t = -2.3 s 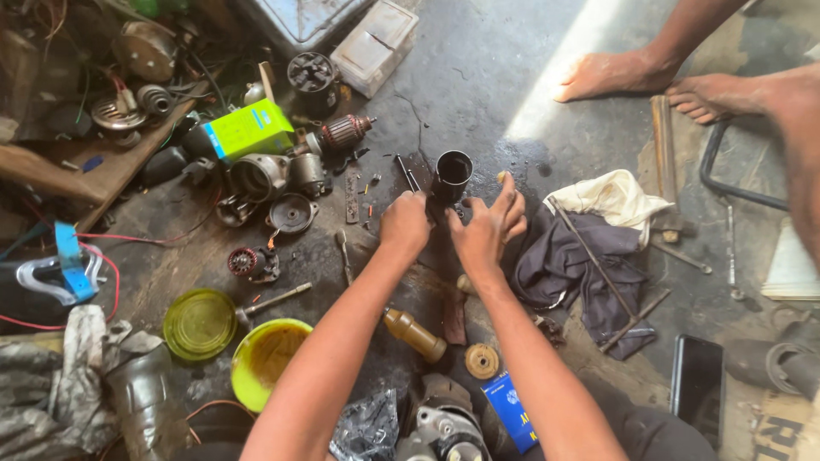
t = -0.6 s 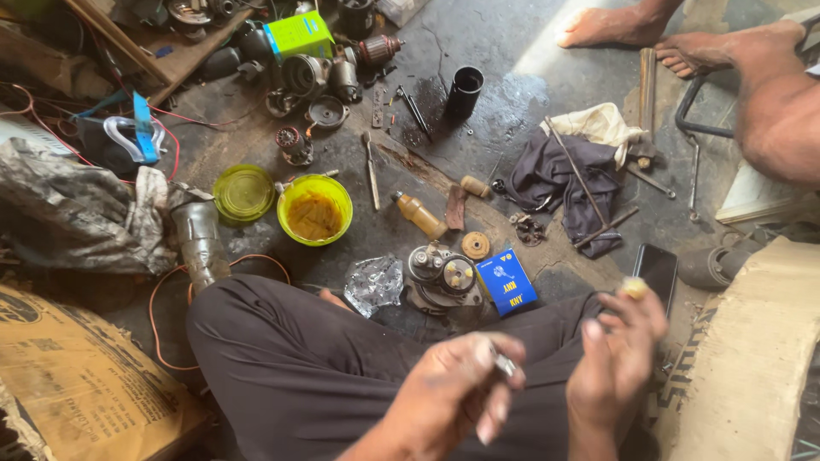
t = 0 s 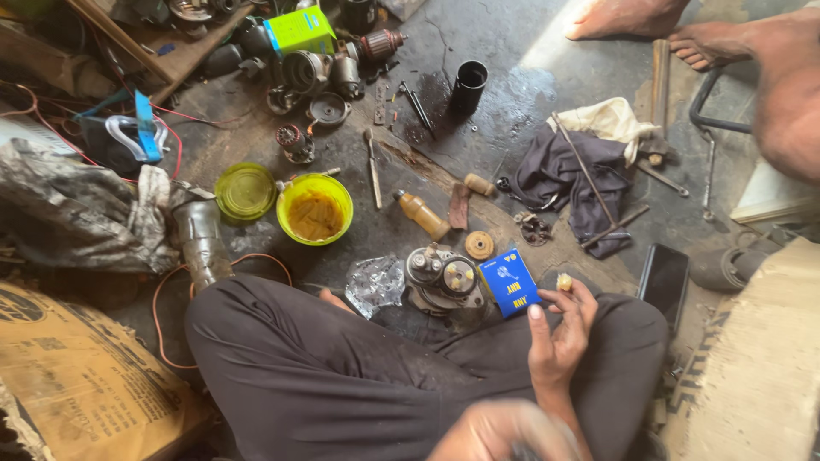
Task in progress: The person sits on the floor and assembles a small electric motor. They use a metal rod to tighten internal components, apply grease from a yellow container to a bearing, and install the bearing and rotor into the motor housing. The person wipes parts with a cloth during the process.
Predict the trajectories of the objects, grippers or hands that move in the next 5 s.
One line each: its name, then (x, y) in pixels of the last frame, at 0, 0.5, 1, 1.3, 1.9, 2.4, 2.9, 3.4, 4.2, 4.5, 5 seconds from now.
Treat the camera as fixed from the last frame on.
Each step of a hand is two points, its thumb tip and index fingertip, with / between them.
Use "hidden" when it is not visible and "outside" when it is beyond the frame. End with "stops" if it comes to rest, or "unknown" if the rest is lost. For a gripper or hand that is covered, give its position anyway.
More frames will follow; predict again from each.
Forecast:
dark purple-grey cloth: (571, 179) (571, 179) (571, 179) (571, 179) (571, 179) (571, 179) (571, 179) (571, 179) (572, 184) (572, 212) (557, 253)
white rag: (605, 122) (605, 122) (605, 122) (605, 122) (605, 122) (605, 122) (605, 122) (605, 122) (605, 122) (583, 139) (552, 180)
small steel gear: hidden hidden outside (532, 442) (522, 398) (565, 404) (627, 428) (633, 419) (639, 409) (663, 393) (616, 339)
small steel gear: (525, 398) (545, 428) (551, 420) (537, 396) (514, 357) (508, 357) (477, 349) hidden hidden hidden hidden
small steel gear: hidden hidden (557, 446) (546, 416) (528, 368) hidden hidden hidden hidden hidden hidden
left hand: (527, 425)/(549, 418) (520, 396)/(575, 405) (485, 374)/(582, 359) (489, 374)/(582, 375) (447, 340)/(537, 337) (537, 377)/(542, 350) (520, 386)/(513, 346) (336, 272)/(343, 269) (550, 164)/(541, 164) (563, 165)/(555, 172) (537, 273)/(528, 249)
right hand: (535, 308)/(544, 292) (541, 314)/(547, 297) (541, 312)/(544, 295) (540, 317)/(546, 299) (535, 424)/(560, 395) (561, 423)/(588, 394) (617, 447)/(623, 410) outside/(816, 447) (671, 402)/(699, 384) (666, 400)/(699, 383) (610, 354)/(630, 342)

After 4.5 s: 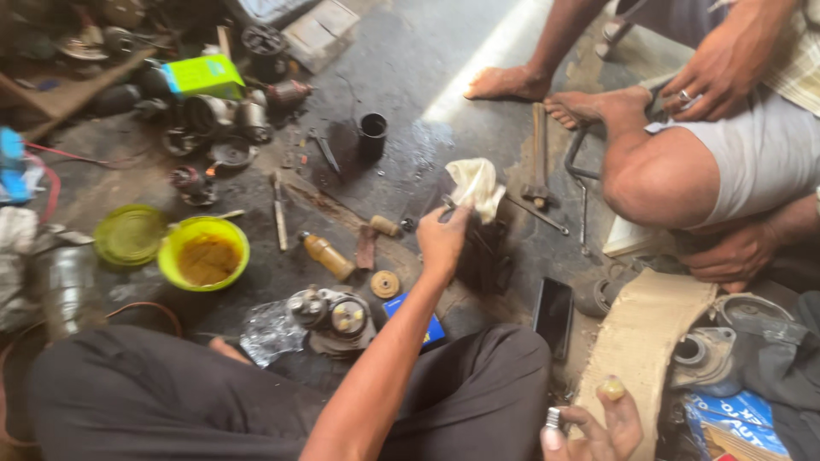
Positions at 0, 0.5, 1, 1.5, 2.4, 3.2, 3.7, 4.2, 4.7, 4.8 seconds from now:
dark purple-grey cloth: (477, 250) (461, 292) (463, 308) (451, 330) (457, 316) (444, 335) (441, 328) (426, 343) (401, 343) (403, 342)
white rag: (477, 184) (453, 220) (437, 252) stops
small steel gear: (553, 419) (507, 367) hidden hidden hidden hidden hidden hidden hidden hidden
left hand: (465, 207)/(460, 213) (448, 309)/(442, 286) (448, 312)/(456, 305) (429, 310)/(457, 312) (442, 326)/(474, 322) (458, 339)/(458, 321) (450, 329)/(457, 317) (429, 319)/(449, 318) (420, 316)/(457, 315) (420, 316)/(456, 318)
right hand: (556, 425)/(582, 405) (500, 385)/(516, 371) (442, 354)/(454, 336) (474, 365)/(485, 346) (442, 302)/(484, 274) (468, 289)/(498, 257) (478, 321)/(486, 308) (491, 335)/(488, 320) (423, 371)/(441, 338) (423, 375)/(446, 341)

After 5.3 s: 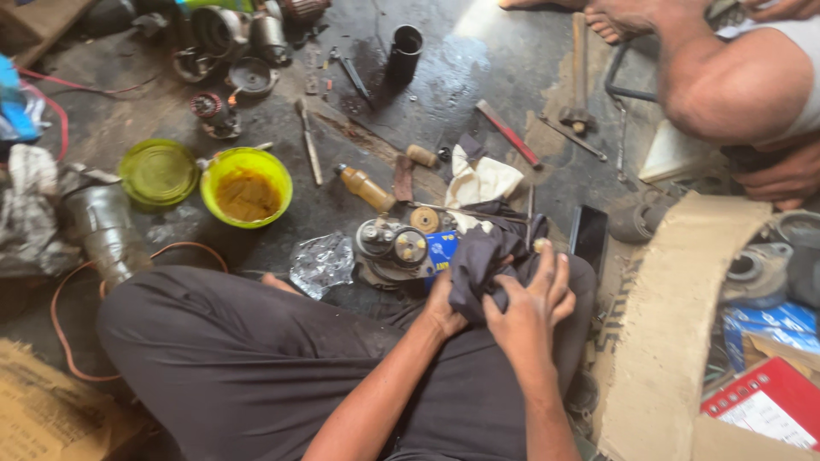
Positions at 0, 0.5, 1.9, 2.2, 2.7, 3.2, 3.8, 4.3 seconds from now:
dark purple-grey cloth: (482, 266) (426, 265) stops
small steel gear: hidden (442, 256) (426, 246) stops
small steel gear: hidden hidden hidden (424, 316) (427, 302) (434, 271) (433, 268) (424, 260)
left hand: (469, 254)/(499, 250) (438, 294)/(447, 300) (416, 323)/(422, 303) (406, 312)/(432, 287) (394, 306)/(429, 287) (394, 299)/(414, 290) (396, 300)/(412, 293) (372, 293)/(427, 291)
right hand: (485, 299)/(496, 282) (449, 270)/(459, 246) (439, 259)/(443, 234) (438, 318)/(442, 296) (432, 312)/(439, 289) (426, 272)/(434, 253) (428, 273)/(433, 256) (430, 323)/(436, 301)

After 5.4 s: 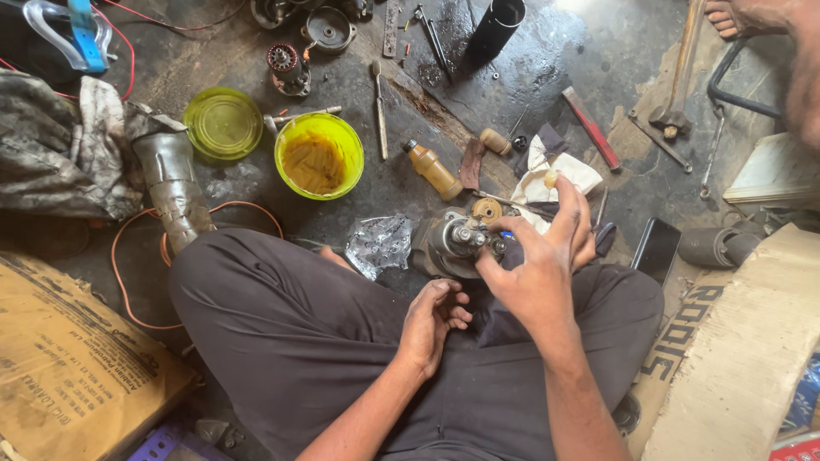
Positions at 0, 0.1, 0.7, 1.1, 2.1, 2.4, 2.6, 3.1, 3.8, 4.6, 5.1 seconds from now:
left hand: (442, 284)/(457, 288) (443, 286)/(456, 289) (428, 280)/(402, 238) (476, 277)/(484, 207) (410, 248)/(414, 196) (403, 240)/(408, 207) (407, 243)/(416, 212) (411, 241)/(411, 219) (394, 23)/(408, 13) (476, 297)/(464, 280) (482, 308)/(469, 280)
right hand: (482, 251)/(494, 232) (485, 250)/(494, 231) (502, 295)/(538, 242) (470, 300)/(517, 254) (561, 277)/(596, 237) (546, 188)/(559, 168) (510, 138)/(520, 121) (503, 232)/(539, 170) (553, 227)/(625, 191) (523, 296)/(547, 269) (501, 313)/(509, 294)

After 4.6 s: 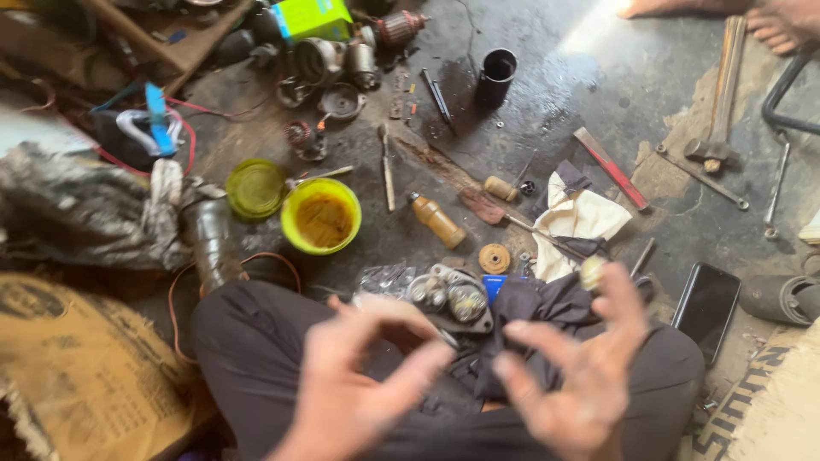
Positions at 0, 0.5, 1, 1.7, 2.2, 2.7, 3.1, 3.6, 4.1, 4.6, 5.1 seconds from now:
tan plastic ring gear: (495, 257) (495, 257) (495, 257) (495, 257) (495, 257) (495, 257) (495, 257) (495, 257) (503, 251) (591, 286) (559, 361)
tiny metal washer: hidden (486, 360) (501, 297) (504, 299) (507, 298) (510, 296) (503, 299) hidden hidden hidden hidden
left hand: (438, 355)/(423, 338) (476, 362)/(467, 331) (462, 339)/(458, 318) (467, 342)/(466, 325) (471, 345)/(468, 326) (471, 348)/(469, 329) (472, 349)/(469, 332) (469, 350)/(466, 332) (450, 324)/(446, 318) (493, 374)/(482, 316) (545, 405)/(554, 313)
right hand: (506, 353)/(525, 326) (495, 368)/(500, 349) (507, 307)/(509, 290) (509, 313)/(509, 291) (509, 312)/(514, 289) (510, 308)/(517, 288) (512, 316)/(514, 293) (516, 337)/(528, 298) (493, 258)/(519, 239) (615, 288)/(587, 247) (605, 379)/(573, 308)

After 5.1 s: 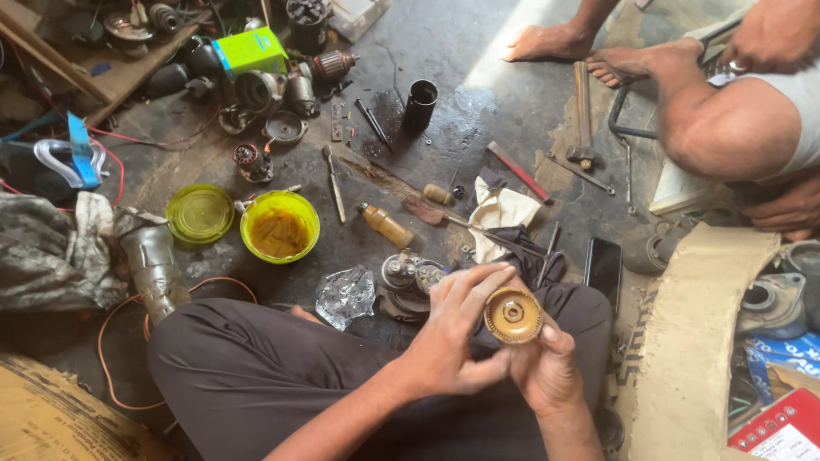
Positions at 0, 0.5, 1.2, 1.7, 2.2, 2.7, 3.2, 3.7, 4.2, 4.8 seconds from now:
tan plastic ring gear: (512, 315) (477, 301) (489, 327) (497, 338) (491, 337) (490, 341) (489, 341) (486, 340) (481, 325) (482, 321)
left hand: (508, 354)/(503, 273) (485, 332)/(471, 267) (496, 357)/(482, 292) (489, 360)/(491, 311) (485, 358)/(481, 309) (482, 362)/(480, 310) (482, 359)/(478, 314) (477, 358)/(477, 310) (478, 332)/(476, 325) (470, 347)/(464, 319)
right hand: (548, 328)/(512, 283) (583, 365)/(582, 275) (481, 391)/(522, 336) (490, 391)/(486, 360) (544, 428)/(537, 333) (492, 411)/(529, 343) (535, 407)/(547, 321) (500, 396)/(532, 339) (525, 428)/(529, 336) (572, 386)/(566, 316)

